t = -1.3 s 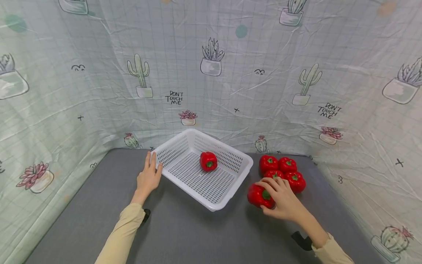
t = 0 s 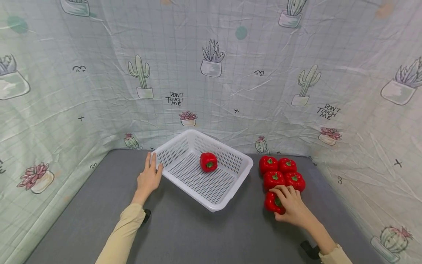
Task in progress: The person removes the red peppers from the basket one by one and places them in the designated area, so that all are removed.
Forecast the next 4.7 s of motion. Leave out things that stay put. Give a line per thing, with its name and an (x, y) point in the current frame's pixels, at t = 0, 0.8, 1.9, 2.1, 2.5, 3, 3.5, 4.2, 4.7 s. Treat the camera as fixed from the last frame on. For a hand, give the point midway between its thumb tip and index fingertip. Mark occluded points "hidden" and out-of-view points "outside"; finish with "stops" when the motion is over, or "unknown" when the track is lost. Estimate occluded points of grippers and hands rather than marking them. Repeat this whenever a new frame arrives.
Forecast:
right hand: (272, 203) (272, 203) (271, 204) (269, 200) (264, 187) (258, 169) (243, 156) (216, 143) (204, 133)

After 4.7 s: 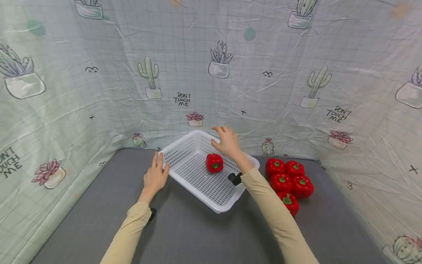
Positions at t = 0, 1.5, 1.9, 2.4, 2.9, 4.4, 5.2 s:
red bell pepper: (214, 164) (214, 164) (213, 163) (212, 163) (211, 162) (210, 154) (216, 158)
right hand: (211, 134) (203, 152) (204, 159) (203, 164) (203, 163) (202, 158) (209, 163)

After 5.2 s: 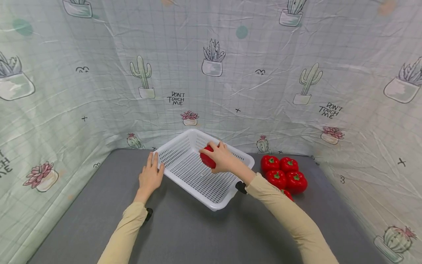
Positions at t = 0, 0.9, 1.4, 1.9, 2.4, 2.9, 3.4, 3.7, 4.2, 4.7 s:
red bell pepper: (210, 157) (225, 165) (235, 172) (250, 179) (267, 186) (285, 190) (306, 191) (312, 191) (308, 193) (305, 197)
right hand: (204, 162) (220, 171) (230, 177) (244, 184) (260, 188) (280, 191) (301, 189) (308, 188) (305, 189) (298, 194)

